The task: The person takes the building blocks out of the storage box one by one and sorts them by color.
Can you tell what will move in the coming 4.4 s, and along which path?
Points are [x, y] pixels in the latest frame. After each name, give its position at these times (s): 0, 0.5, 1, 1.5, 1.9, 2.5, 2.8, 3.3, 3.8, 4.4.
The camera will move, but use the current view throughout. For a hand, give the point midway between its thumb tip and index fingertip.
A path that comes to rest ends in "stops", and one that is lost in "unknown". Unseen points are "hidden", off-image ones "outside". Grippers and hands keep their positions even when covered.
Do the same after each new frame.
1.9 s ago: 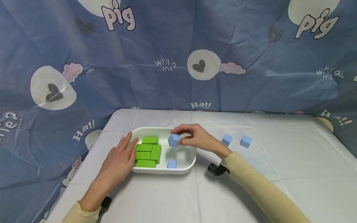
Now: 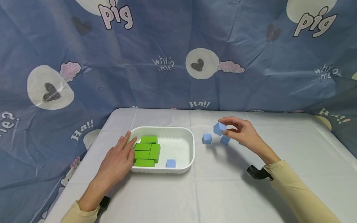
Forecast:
light blue cube: [220, 129] [235, 128] [250, 130] [259, 134] [263, 140] stops
right hand: [218, 126] [233, 125] [247, 127] [256, 131] [258, 136] [259, 138] [260, 137] [261, 130] [246, 127] [225, 128]

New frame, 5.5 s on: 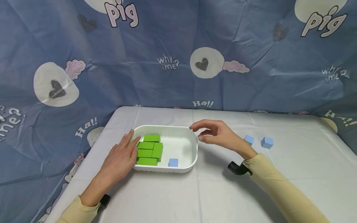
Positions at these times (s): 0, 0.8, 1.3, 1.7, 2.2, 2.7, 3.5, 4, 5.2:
light blue cube: [173, 162] [173, 162] [173, 162] [173, 163] [169, 162] [165, 155] [166, 142] [175, 137] [204, 130]
right hand: [192, 133] [169, 151] [168, 161] [168, 165] [165, 164] [162, 155] [163, 142] [172, 138] [201, 129]

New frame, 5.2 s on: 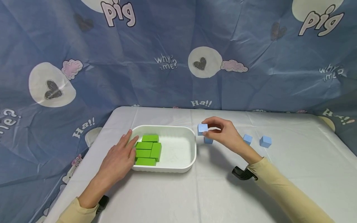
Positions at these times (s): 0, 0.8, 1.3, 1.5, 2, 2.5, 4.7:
light blue cube: [202, 129] [231, 128] [243, 128] [249, 129] [261, 130] [274, 133] [283, 142]
right hand: [199, 128] [227, 127] [240, 127] [246, 128] [258, 131] [271, 132] [283, 135]

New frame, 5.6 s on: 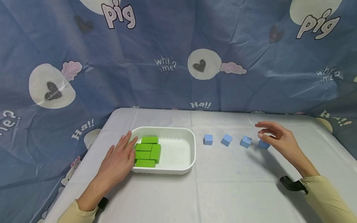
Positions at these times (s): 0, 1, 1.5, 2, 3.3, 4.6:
right hand: [255, 130] [222, 127] [200, 128] [184, 131] [158, 146] [152, 153]

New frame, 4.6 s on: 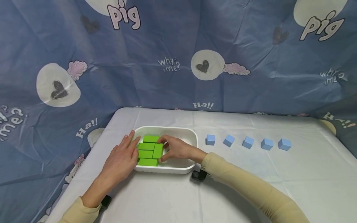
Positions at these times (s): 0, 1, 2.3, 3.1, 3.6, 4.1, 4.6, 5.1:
green rectangular block: [158, 152] [157, 144] [170, 134] [196, 136] [209, 144] [213, 153] [214, 162] [212, 164]
right hand: [155, 152] [154, 142] [168, 132] [194, 135] [208, 144] [210, 153] [211, 161] [210, 165]

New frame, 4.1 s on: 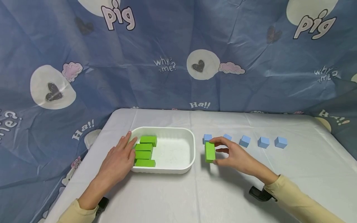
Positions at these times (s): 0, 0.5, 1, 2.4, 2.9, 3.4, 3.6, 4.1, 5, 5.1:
green rectangular block: [210, 152] [211, 161] [209, 164] stops
right hand: [207, 152] [207, 160] [207, 164] [199, 143] [189, 138] [181, 136] [177, 134] [165, 128] [140, 124] [139, 125]

